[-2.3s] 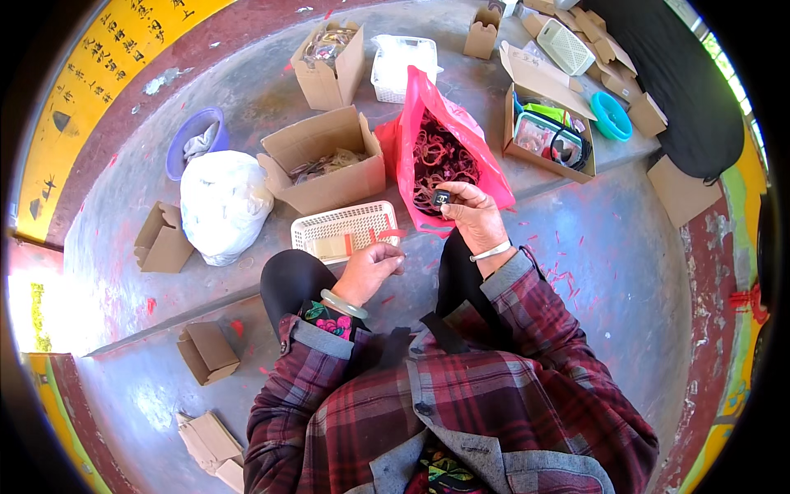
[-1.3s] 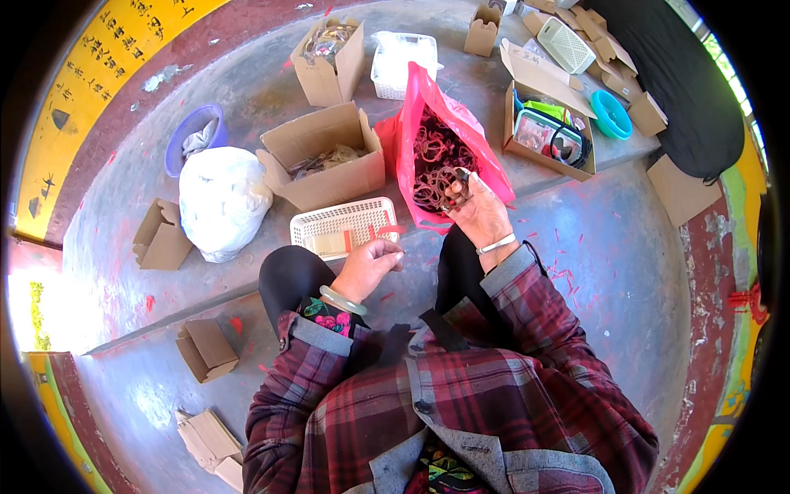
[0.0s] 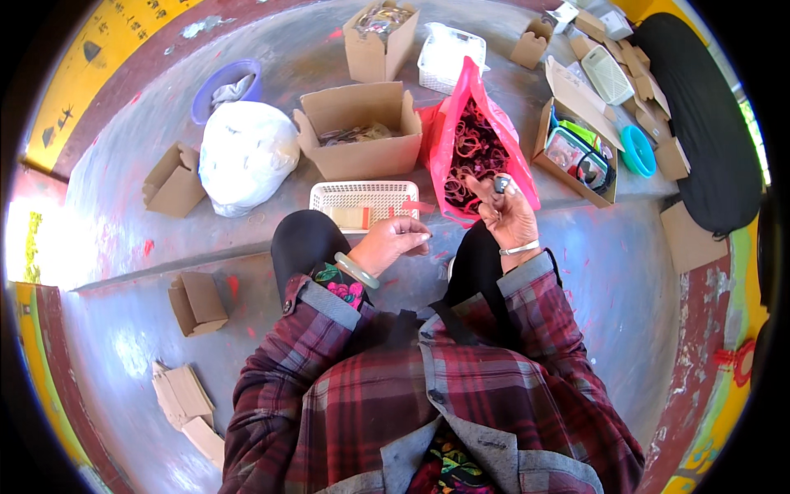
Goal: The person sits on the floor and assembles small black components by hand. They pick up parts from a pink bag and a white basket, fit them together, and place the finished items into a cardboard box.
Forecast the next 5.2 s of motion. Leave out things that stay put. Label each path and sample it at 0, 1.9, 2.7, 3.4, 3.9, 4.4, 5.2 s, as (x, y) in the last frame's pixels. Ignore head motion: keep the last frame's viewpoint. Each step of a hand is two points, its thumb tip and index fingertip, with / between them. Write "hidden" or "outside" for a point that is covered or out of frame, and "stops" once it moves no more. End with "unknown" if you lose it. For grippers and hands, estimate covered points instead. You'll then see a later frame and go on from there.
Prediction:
black hair tie with charm: (499, 189) (427, 295) (431, 284) (422, 295) (466, 285) (458, 230) (430, 249)
small clear plastic bag with red strip: (413, 210) hidden hidden hidden (428, 242) (431, 231) (431, 237)
left hand: (423, 234)/(428, 235) (425, 271)/(439, 254) (422, 258)/(424, 249) (428, 270)/(430, 259) (431, 262)/(430, 253) (437, 256)/(435, 254) (438, 263)/(447, 251)
right hand: (509, 187)/(502, 181) (433, 300)/(425, 294) (436, 285)/(431, 283) (431, 294)/(422, 295) (450, 278)/(440, 275) (461, 238)/(459, 226) (443, 248)/(438, 242)

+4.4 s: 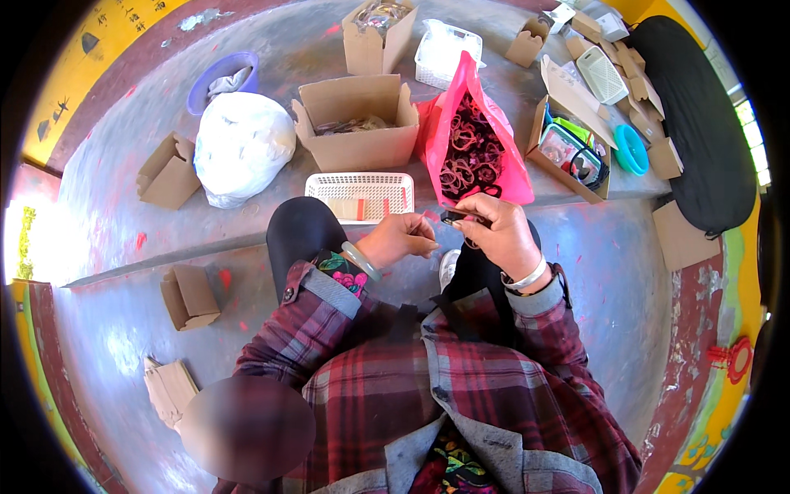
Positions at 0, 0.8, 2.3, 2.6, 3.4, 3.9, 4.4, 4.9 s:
black hair tie with charm: (457, 217) (428, 237) (433, 248) (434, 246) (437, 247) (438, 246) (433, 250) (432, 248)
left hand: (434, 245)/(433, 243) (435, 253)/(444, 241) (424, 242)/(436, 227) (424, 240)/(435, 224) (431, 241)/(439, 234) (419, 227)/(427, 219) (423, 227)/(437, 220) (413, 213)/(433, 217)
right hand: (459, 225)/(457, 213) (441, 236)/(435, 230) (444, 255)/(436, 245) (445, 254)/(439, 241) (446, 253)/(442, 241) (444, 253)/(438, 241) (440, 256)/(432, 244) (436, 253)/(430, 243)

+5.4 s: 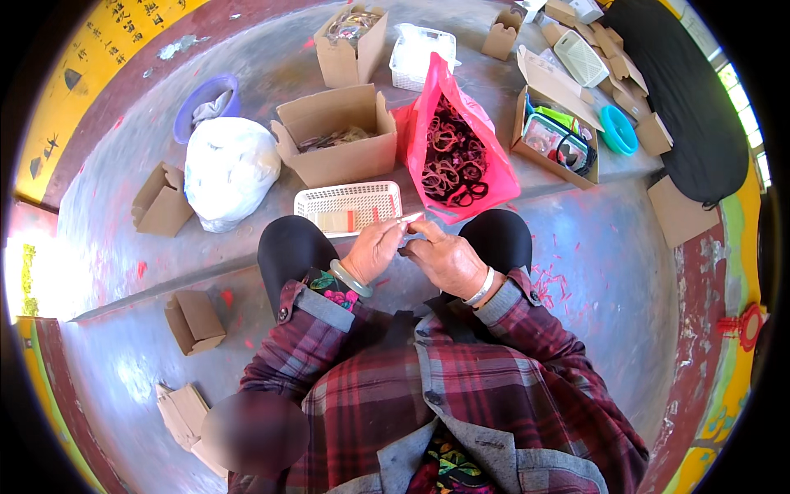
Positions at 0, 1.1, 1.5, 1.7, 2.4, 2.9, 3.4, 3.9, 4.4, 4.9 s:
black hair tie with charm: (405, 251) (408, 255) (406, 255) (403, 257) (415, 228) (421, 233) (422, 240) (425, 243) (403, 219) (402, 227)
small clear plastic bag with red strip: (409, 221) (415, 222) (402, 225) (394, 224) (399, 226) (382, 223) (383, 220) (387, 218) (375, 188) (371, 191)
left hand: (401, 226)/(415, 215) (408, 233)/(418, 214) (402, 231)/(414, 226) (394, 227)/(405, 223) (400, 230)/(412, 222) (412, 245)/(424, 222) (416, 260)/(415, 207) (412, 242)/(405, 194) (381, 197)/(402, 188) (382, 199)/(407, 195)
right hand: (417, 254)/(414, 249) (420, 259)/(418, 253) (423, 260)/(419, 254) (419, 261)/(415, 256) (423, 233)/(418, 221) (423, 238)/(419, 226) (425, 254)/(420, 240) (428, 245)/(424, 238) (412, 215)/(408, 215) (402, 227)/(399, 224)

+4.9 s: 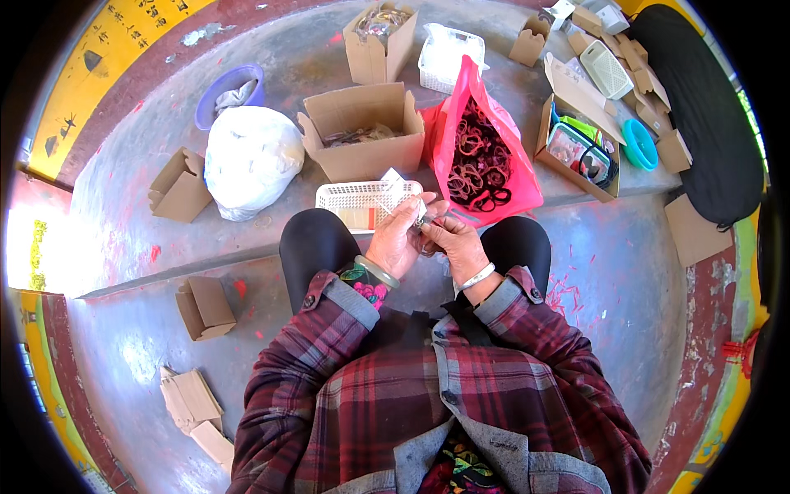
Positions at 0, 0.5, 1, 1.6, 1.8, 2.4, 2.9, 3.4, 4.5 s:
black hair tie with charm: (426, 228) (423, 232) (430, 236) (423, 229) (437, 233) (429, 238) (433, 238) (444, 229) (442, 238)
left hand: (409, 200)/(433, 197) (405, 199)/(432, 197) (418, 204)/(437, 197) (414, 210)/(426, 201) (420, 211)/(429, 202) (400, 199)/(422, 191) (411, 203)/(432, 199) (422, 210)/(439, 212) (415, 208)/(422, 212)
right hand: (427, 228)/(423, 226) (427, 233)/(421, 229) (432, 224)/(429, 231) (436, 229)/(437, 221) (432, 230)/(440, 219) (437, 234)/(429, 219) (444, 234)/(428, 214) (445, 230)/(446, 213) (447, 230)/(443, 219)

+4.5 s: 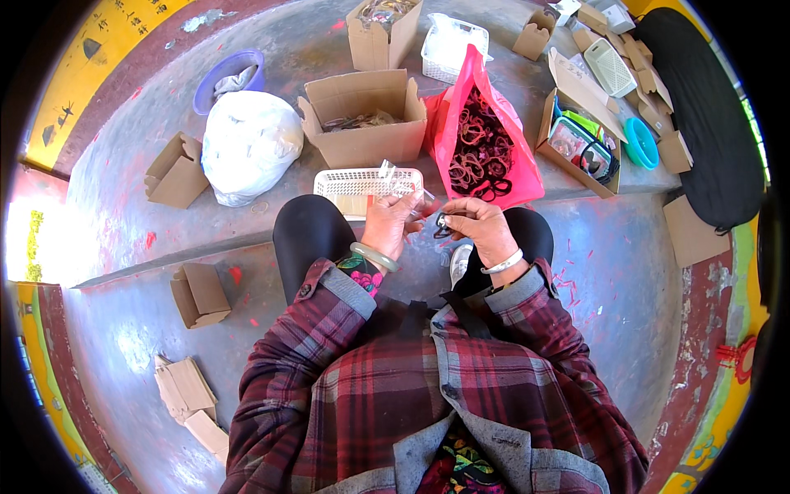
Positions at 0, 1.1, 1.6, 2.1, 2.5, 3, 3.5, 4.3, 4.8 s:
black hair tie with charm: (442, 226) (457, 224) (446, 230) (452, 246) (457, 261) (463, 277) (460, 275) (458, 273) (462, 265)
small clear plastic bag with red strip: (397, 185) (423, 200) (434, 203) (445, 229) (451, 251) (445, 255) (443, 253) (440, 256) (440, 235)
left hand: (416, 195)/(422, 199) (427, 200)/(435, 204) (436, 208)/(447, 206) (448, 261)/(448, 204) (459, 278)/(469, 248) (456, 285)/(463, 266) (448, 281)/(453, 257) (441, 281)/(446, 245) (446, 257)/(454, 228)
right hand: (448, 218)/(444, 207) (457, 213)/(448, 206) (451, 214)/(442, 212) (471, 242)/(473, 237) (462, 265)/(467, 257) (470, 281)/(444, 265) (464, 290)/(437, 268) (456, 287)/(432, 253) (458, 250)/(443, 243)

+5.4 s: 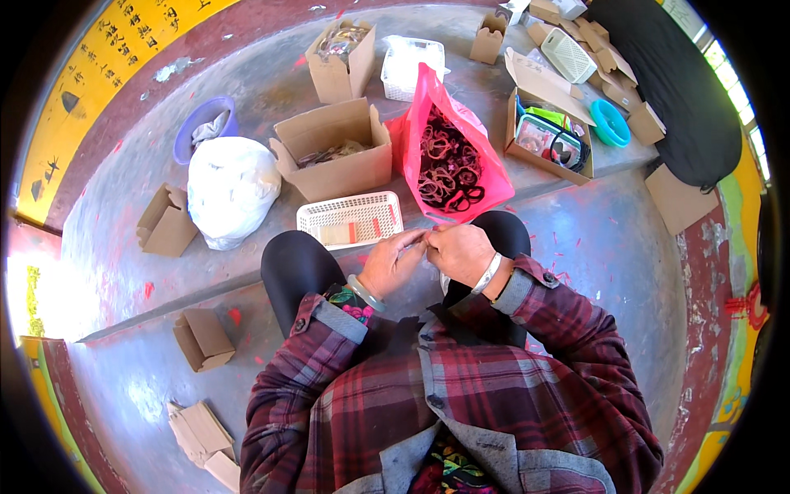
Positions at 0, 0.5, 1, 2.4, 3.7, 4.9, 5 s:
small clear plastic bag with red strip: (422, 237) (412, 235) (405, 236) (408, 244) (413, 250) (413, 244) (415, 238)
left hand: (421, 246)/(425, 231) (412, 242)/(418, 235) (404, 241)/(409, 236) (411, 243)/(418, 244) (414, 253)/(427, 248) (413, 259)/(410, 217) (414, 255)/(411, 219)
right hand: (431, 249)/(436, 247) (422, 253)/(426, 251) (432, 244)/(432, 232) (429, 245)/(426, 238) (425, 249)/(425, 245) (431, 251)/(424, 246) (432, 239)/(426, 234)

